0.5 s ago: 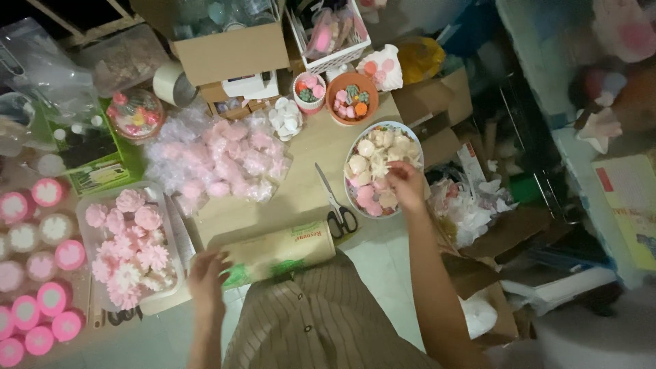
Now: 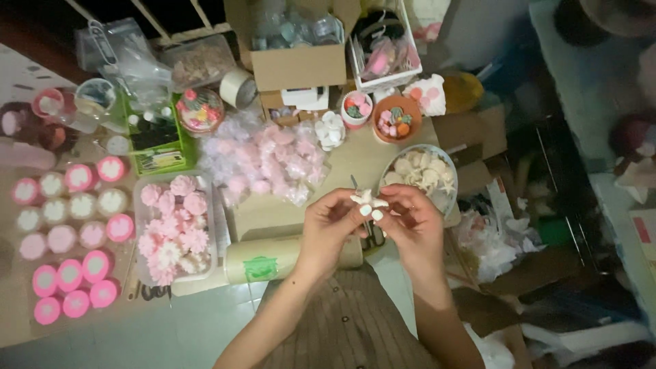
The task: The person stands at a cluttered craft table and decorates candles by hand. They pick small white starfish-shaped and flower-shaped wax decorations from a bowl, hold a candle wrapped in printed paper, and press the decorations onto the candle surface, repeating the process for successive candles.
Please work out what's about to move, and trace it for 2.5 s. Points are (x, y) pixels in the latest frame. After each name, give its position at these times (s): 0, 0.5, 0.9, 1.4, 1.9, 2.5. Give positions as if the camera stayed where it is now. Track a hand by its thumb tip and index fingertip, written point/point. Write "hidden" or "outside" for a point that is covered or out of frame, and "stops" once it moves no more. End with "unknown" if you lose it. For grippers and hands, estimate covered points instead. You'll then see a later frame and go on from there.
white starfish-shaped wax decoration: (368, 202) (349, 205) (360, 213) (356, 231) (349, 237) (351, 247)
left hand: (364, 211)/(364, 196) (343, 209)/(349, 203) (352, 219)/(353, 207) (348, 232)/(352, 216) (345, 247)/(342, 235) (347, 258)/(354, 226)
right hand: (378, 213)/(384, 191) (380, 206)/(373, 202) (369, 213)/(368, 205) (362, 231)/(365, 227) (375, 226)/(364, 219) (369, 232)/(361, 230)

